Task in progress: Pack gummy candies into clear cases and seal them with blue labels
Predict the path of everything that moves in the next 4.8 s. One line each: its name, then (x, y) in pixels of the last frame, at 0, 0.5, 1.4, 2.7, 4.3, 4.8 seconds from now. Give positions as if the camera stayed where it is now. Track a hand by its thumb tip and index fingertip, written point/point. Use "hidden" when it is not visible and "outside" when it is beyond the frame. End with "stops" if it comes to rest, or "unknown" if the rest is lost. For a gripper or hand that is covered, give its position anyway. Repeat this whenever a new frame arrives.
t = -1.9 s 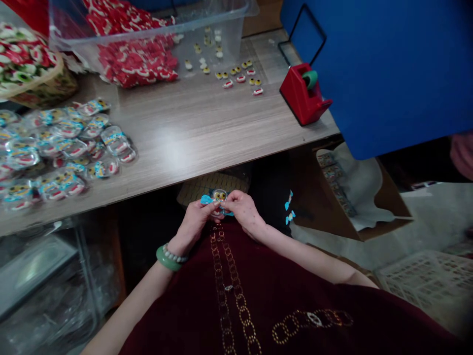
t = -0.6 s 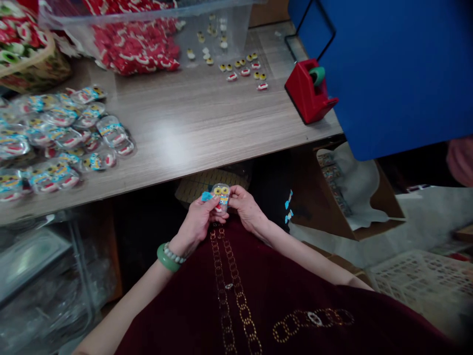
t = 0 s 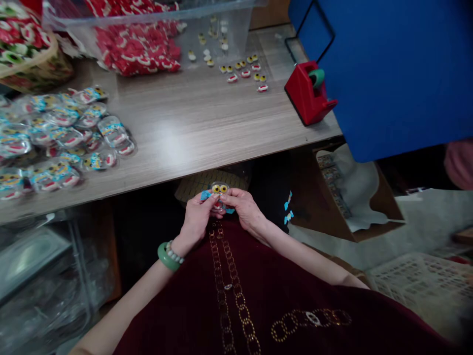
clear case with gummy eyes and mouth: (219, 197) (222, 196) (220, 203) (98, 154) stops
left hand: (222, 194)/(218, 197) (213, 192)/(210, 193) (219, 200)/(217, 196) (97, 147)/(93, 141) unknown
right hand: (221, 197)/(226, 201) (221, 196)/(227, 200) (216, 200)/(224, 205) (220, 102)/(220, 98) (181, 162)/(167, 161) (164, 168)/(157, 168)

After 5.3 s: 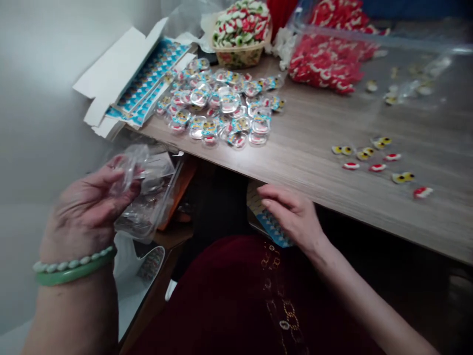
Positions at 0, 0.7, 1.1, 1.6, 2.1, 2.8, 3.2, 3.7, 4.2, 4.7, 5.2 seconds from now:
clear case with gummy eyes and mouth: (346, 157) (346, 157) (346, 157) (346, 157) (346, 157) (332, 174) (310, 181) (296, 201) (315, 232) (325, 242) (321, 248)
clear plastic lid: (132, 168) (322, 155) (330, 165) (341, 179) (353, 194) (338, 173) (312, 181) (298, 201) (318, 233) hidden hidden
clear plastic lid: (132, 168) (285, 140) stops
clear plastic lid: hidden (281, 140) (285, 132) (290, 122) (295, 112) stops
clear plastic lid: hidden (282, 139) (294, 134) (308, 128) (322, 122) stops
left hand: (129, 177)/(125, 159) (297, 137)/(296, 121) (319, 108)/(311, 89) (337, 164)/(329, 170) (327, 179)/(335, 182) (321, 171)/(322, 168) (317, 200)/(311, 205) (311, 206)/(309, 206) (327, 235)/(318, 236) (334, 253)/(331, 249) (329, 259)/(324, 255)
right hand: (268, 197)/(262, 192) (330, 157)/(330, 140) unknown

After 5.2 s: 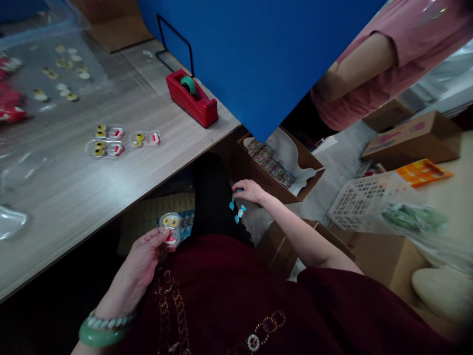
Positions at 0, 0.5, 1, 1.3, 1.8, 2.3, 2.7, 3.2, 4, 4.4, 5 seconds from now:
clear case with gummy eyes and mouth: (170, 229) (164, 229) (162, 235) (161, 235) (161, 231) (159, 231) (161, 232) (158, 230) (89, 249) outside outside
blue label: (233, 200) (195, 206) (153, 236) (151, 237) (154, 235) (151, 235) (152, 235) (150, 234) (69, 260) hidden hidden
clear plastic lid: (9, 223) (9, 223) (9, 223) (9, 223) (9, 223) (9, 223) (9, 223) (9, 223) (9, 223) outside (45, 218)
left hand: (173, 232)/(171, 232) (167, 230)/(166, 233) (166, 237)/(167, 240) (161, 238)/(166, 238) (159, 229)/(161, 234) (159, 227)/(163, 236) (160, 229)/(161, 229) (145, 233)/(144, 233) (65, 255)/(92, 251) outside (8, 242)/(24, 234)
right hand: (233, 197)/(232, 194) (208, 205)/(211, 207) (165, 231)/(172, 233) (165, 230)/(171, 231) (168, 227)/(169, 229) (165, 229)/(168, 224) (165, 236)/(165, 232) (157, 232)/(164, 230) (87, 249)/(103, 247) (1, 250)/outside (38, 225)/(41, 220)

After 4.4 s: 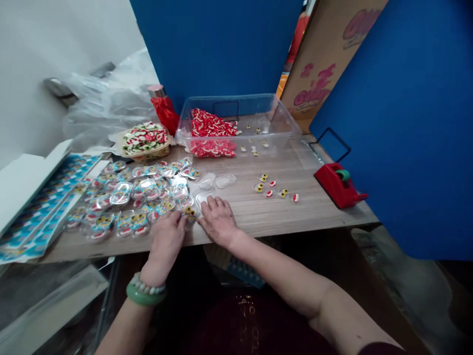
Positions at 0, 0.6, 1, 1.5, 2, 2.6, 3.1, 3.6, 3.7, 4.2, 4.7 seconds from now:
clear plastic lid: (202, 202) (221, 211) (226, 206) (222, 205) (232, 194) (242, 224) (243, 229) (243, 232) (242, 233) (240, 229) (238, 229)
left hand: (183, 215)/(184, 218) (216, 219)/(216, 216) (229, 200)/(223, 197) (222, 204)/(215, 198) unknown
right hand: (201, 217)/(203, 208) (221, 215)/(220, 212) (229, 206)/(229, 202) (234, 194)/(235, 196) (238, 198)/(236, 201) (238, 235)/(243, 225) (239, 241)/(243, 233) (244, 235)/(243, 227) (242, 235)/(242, 226) stops

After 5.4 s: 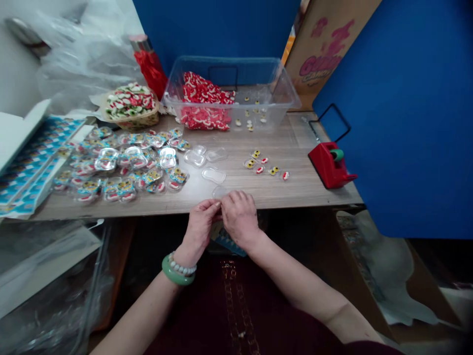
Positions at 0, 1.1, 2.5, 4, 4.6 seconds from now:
clear case with gummy eyes and mouth: (254, 167) (254, 167) (245, 186) (246, 238) (247, 240)
clear plastic lid: (220, 194) (281, 187) (244, 185) (247, 238) hidden
left hand: (225, 204)/(222, 205) (259, 170)/(250, 162) (248, 216)/(249, 223) (248, 235)/(247, 237) (252, 245)/(247, 242)
right hand: (224, 204)/(222, 207) (288, 191)/(288, 190) (249, 188)/(243, 187) (254, 232)/(253, 230) (250, 236)/(252, 235)

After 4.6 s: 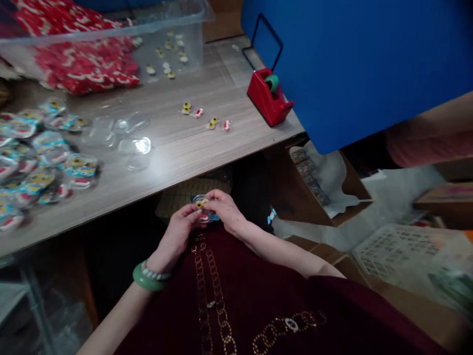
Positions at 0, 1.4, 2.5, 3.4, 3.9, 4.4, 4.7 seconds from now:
clear case with gummy eyes and mouth: (202, 208) (214, 206) (206, 210) (201, 206) (205, 208) (204, 208) (207, 205)
blue label: (271, 217) (234, 213) (209, 213) (204, 209) (206, 210) stops
left hand: (206, 211)/(204, 210) (217, 208)/(212, 211) (211, 208)/(210, 212) (203, 202)/(201, 208) (205, 204)/(206, 209) stops
right hand: (202, 204)/(206, 201) (237, 208)/(238, 209) (211, 207)/(213, 211) (213, 207)/(214, 208) (210, 211)/(210, 206) (212, 207)/(213, 208) (206, 207)/(209, 206)

